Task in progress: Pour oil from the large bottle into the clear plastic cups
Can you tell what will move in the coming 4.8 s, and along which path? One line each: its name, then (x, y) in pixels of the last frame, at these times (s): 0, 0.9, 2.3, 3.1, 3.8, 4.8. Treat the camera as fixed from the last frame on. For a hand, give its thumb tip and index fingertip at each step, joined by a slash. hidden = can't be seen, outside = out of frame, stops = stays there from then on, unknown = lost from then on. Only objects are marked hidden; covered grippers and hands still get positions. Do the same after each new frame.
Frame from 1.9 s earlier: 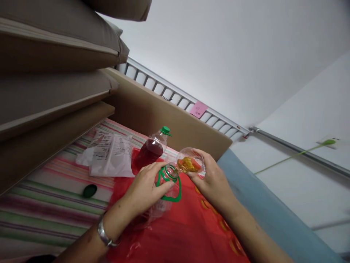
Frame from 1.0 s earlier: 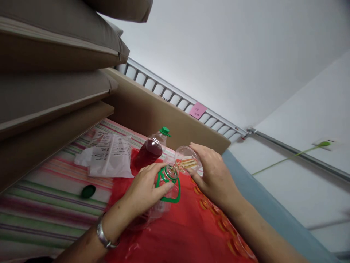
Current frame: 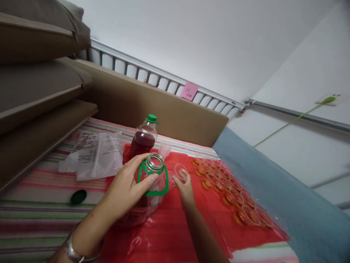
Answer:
clear plastic cup: (180, 174) (173, 179) stops
clear plastic cup: (210, 180) hidden (149, 148) (151, 143) (143, 150) (175, 177)

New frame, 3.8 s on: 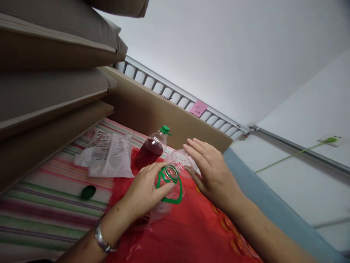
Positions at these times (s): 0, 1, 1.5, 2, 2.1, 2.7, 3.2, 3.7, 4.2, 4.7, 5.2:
clear plastic cup: (183, 161) (181, 189) stops
clear plastic cup: (211, 185) (211, 185) (211, 186) (212, 188) (215, 188) (201, 164) (191, 162) (192, 160) (195, 156) (187, 161) (201, 164)
left hand: (172, 183)/(172, 166) (173, 181)/(169, 165) (165, 183)/(164, 166) (174, 181)/(174, 165) stops
right hand: (191, 164)/(183, 146) (189, 198)/(193, 191) unknown

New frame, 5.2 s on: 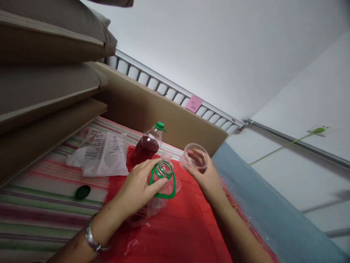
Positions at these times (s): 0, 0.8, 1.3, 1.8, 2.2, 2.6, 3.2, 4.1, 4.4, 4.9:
clear plastic cup: (194, 159) (176, 183) (176, 183) (176, 183) (176, 183) (176, 183) hidden hidden hidden hidden
clear plastic cup: (197, 172) (197, 172) (200, 172) (204, 171) (211, 166) (197, 160) (183, 156) (183, 154) (180, 155) (181, 157)
right hand: (184, 166)/(190, 152) (193, 189)/(196, 185) unknown

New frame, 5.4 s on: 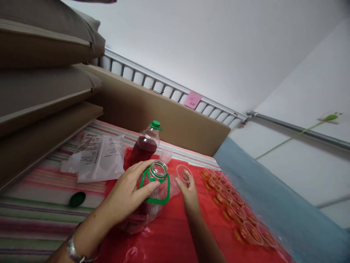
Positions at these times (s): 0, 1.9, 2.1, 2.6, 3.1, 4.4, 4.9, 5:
clear plastic cup: (183, 176) (182, 185) (182, 185) (178, 182) (185, 171) (189, 165) hidden hidden
right hand: (177, 178)/(183, 170) (240, 232)/(248, 234) (188, 202)/(197, 189) (170, 190)/(184, 180) (175, 178)/(180, 175) unknown

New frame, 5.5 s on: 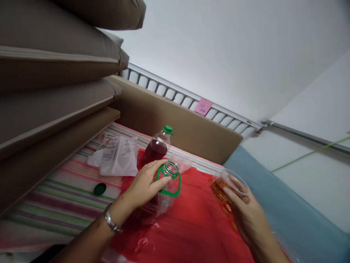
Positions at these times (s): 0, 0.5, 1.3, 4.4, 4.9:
clear plastic cup: (229, 187) (196, 160) (189, 157) (189, 172) hidden
clear plastic cup: hidden hidden hidden (245, 220) (246, 204)
right hand: (224, 184)/(227, 175) (189, 167)/(194, 150) (189, 164)/(188, 146) (236, 218)/(243, 222) (232, 201)/(238, 193)

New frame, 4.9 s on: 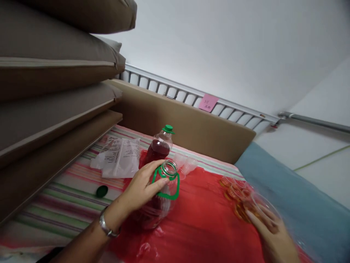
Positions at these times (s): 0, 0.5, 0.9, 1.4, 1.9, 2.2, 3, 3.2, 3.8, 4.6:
clear plastic cup: (257, 210) (205, 157) (196, 156) (192, 156) (192, 156) (191, 156) (184, 159) (202, 148) (188, 171) (175, 173)
right hand: (243, 205)/(250, 196) (194, 165)/(199, 147) (188, 163)/(188, 144) (190, 162)/(183, 142) (190, 160)/(182, 141) (191, 160)/(182, 141) (189, 157)/(175, 142) (189, 158)/(194, 140) (183, 168)/(189, 164) unknown

